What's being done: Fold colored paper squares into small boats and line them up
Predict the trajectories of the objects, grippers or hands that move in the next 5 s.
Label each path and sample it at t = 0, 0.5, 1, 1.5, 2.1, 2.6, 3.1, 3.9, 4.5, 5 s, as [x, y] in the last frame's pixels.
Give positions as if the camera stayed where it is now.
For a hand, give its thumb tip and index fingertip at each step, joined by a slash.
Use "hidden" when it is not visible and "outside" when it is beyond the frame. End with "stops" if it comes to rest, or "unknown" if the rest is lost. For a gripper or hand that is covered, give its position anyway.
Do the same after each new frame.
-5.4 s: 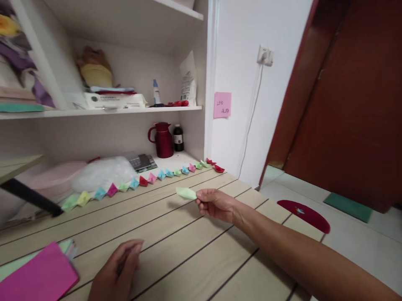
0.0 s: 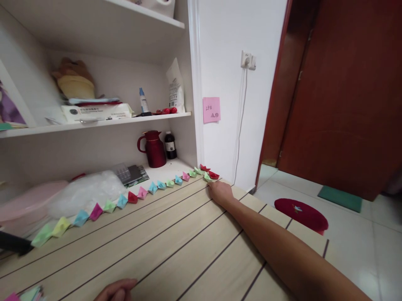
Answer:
magenta paper square: [13, 298] [13, 298] [13, 298] [13, 298] outside outside outside outside outside outside
right hand: [211, 189]/[210, 189] [213, 188]/[211, 189] [201, 197]/[200, 196] [198, 227]/[192, 224] [160, 279]/[150, 274] [154, 282]/[148, 272] [154, 283]/[148, 271] outside/[153, 228] [148, 292]/[152, 240] outside

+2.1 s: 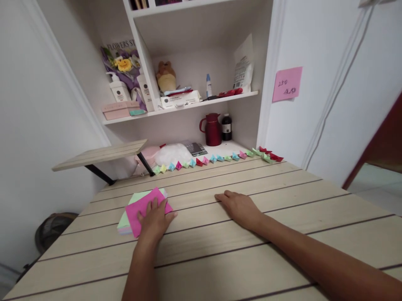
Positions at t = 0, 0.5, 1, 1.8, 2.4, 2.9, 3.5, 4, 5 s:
magenta paper square: [146, 210] [148, 208] [146, 207] [211, 214] [204, 210] [201, 211] [220, 207] [214, 207] [222, 206]
left hand: [175, 210]/[167, 201] [169, 209]/[163, 199] [163, 202]/[160, 196] [191, 194]/[187, 194] [186, 198]/[184, 197] [193, 194]/[187, 197] [210, 200]/[196, 189] [209, 201]/[202, 198] [207, 216]/[216, 211]
right hand: [227, 203]/[219, 200] [223, 203]/[218, 199] [224, 203]/[218, 199] [233, 205]/[225, 173] [227, 197]/[224, 179] [215, 219]/[205, 204] [224, 200]/[223, 203] [224, 216]/[221, 203] [238, 217]/[226, 209]

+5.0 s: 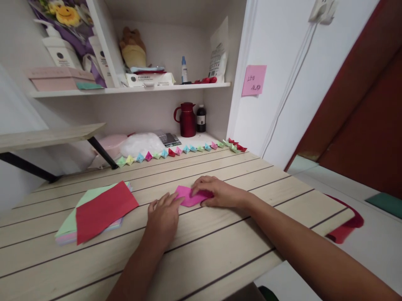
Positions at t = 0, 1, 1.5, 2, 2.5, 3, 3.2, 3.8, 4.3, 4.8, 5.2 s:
magenta paper square: [191, 196] [194, 201] [196, 204] [197, 200] [197, 200] [188, 201] [192, 203] [192, 204] [197, 208] stops
left hand: [174, 209]/[184, 202] [185, 219]/[197, 213] [187, 219]/[197, 209] [184, 222]/[202, 209] [183, 220]/[201, 209] [188, 215]/[197, 208] [186, 217]/[199, 209] [176, 211]/[186, 207] [182, 211]/[187, 204] [194, 217]/[199, 217] [179, 214]/[190, 211]
right hand: [204, 205]/[194, 199] [203, 197]/[209, 196] [199, 198]/[205, 194] [206, 182]/[206, 181] [215, 190]/[206, 178] [194, 199]/[195, 199] [199, 197]/[196, 188] [199, 186]/[190, 175] [194, 199]/[188, 189] [197, 203]/[198, 192] [198, 199]/[201, 195]

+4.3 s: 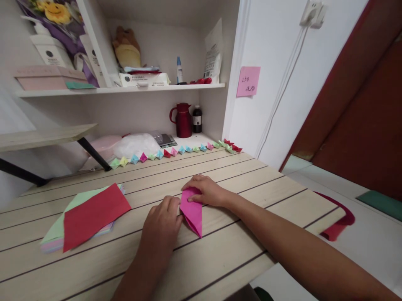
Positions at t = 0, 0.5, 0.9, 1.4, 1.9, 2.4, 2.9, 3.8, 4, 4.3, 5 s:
magenta paper square: [192, 211] [192, 212] [192, 210] [190, 213] [190, 213] [189, 217] [187, 193] [189, 200] stops
left hand: [176, 214]/[181, 206] [187, 220]/[194, 219] [173, 217]/[184, 214] [181, 226]/[183, 210] [178, 208]/[179, 212] [175, 214]/[174, 209] [168, 200]/[175, 199] [168, 227]/[190, 212] [169, 226]/[190, 212] [172, 223]/[188, 206] [176, 226]/[196, 212]
right hand: [188, 201]/[183, 190] [192, 205]/[193, 193] [192, 201]/[195, 197] [203, 207]/[191, 199] [203, 207]/[192, 197] [190, 215]/[186, 206] [194, 193]/[195, 193] [201, 198]/[199, 195] [197, 194]/[198, 193] [193, 194]/[198, 192] [199, 202]/[192, 180]

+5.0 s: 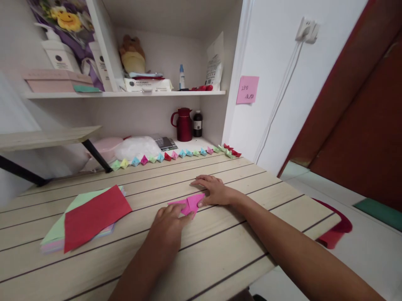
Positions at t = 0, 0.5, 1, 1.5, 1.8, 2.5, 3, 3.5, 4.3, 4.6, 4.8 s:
magenta paper square: [190, 204] [186, 207] [187, 209] [187, 208] [193, 192] [179, 198] [177, 197] [176, 199] [186, 204] [189, 195] [186, 202]
left hand: [177, 229]/[196, 215] [177, 227]/[196, 217] [173, 228]/[194, 220] [166, 219]/[183, 215] [163, 209]/[174, 206] [186, 210]/[183, 205] [176, 205]/[175, 201] [183, 207]/[181, 205] [177, 201]/[175, 209] [167, 195]/[166, 195] [175, 199]/[175, 204]
right hand: [199, 206]/[193, 183] [189, 204]/[188, 197] [188, 209]/[187, 200] [187, 207]/[193, 205] [192, 190]/[200, 191] [183, 201]/[189, 202] [185, 202]/[182, 179] [185, 197]/[190, 204] [180, 202]/[184, 204] [185, 191]/[189, 195] [181, 198]/[185, 201]

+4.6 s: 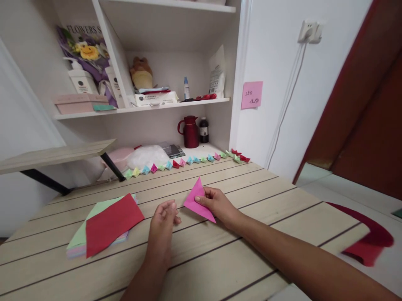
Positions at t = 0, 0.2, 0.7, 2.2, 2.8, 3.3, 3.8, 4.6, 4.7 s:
magenta paper square: [199, 202] [196, 209] [193, 209] [185, 205] [188, 206] [200, 215] [195, 228] [194, 226] [194, 224]
left hand: [177, 203]/[176, 203] [186, 207]/[185, 211] [185, 206]/[184, 208] [177, 204]/[174, 216] [178, 204]/[175, 219] [191, 211]/[190, 219] [188, 216]/[189, 210] [183, 213]/[182, 204] [183, 217]/[181, 209]
right hand: [194, 199]/[199, 202] [191, 206]/[195, 209] [191, 206]/[192, 207] [195, 217]/[190, 185] [194, 221]/[187, 188] [200, 211]/[194, 196] [199, 221]/[197, 216] [201, 219]/[197, 213] [202, 217]/[198, 212]

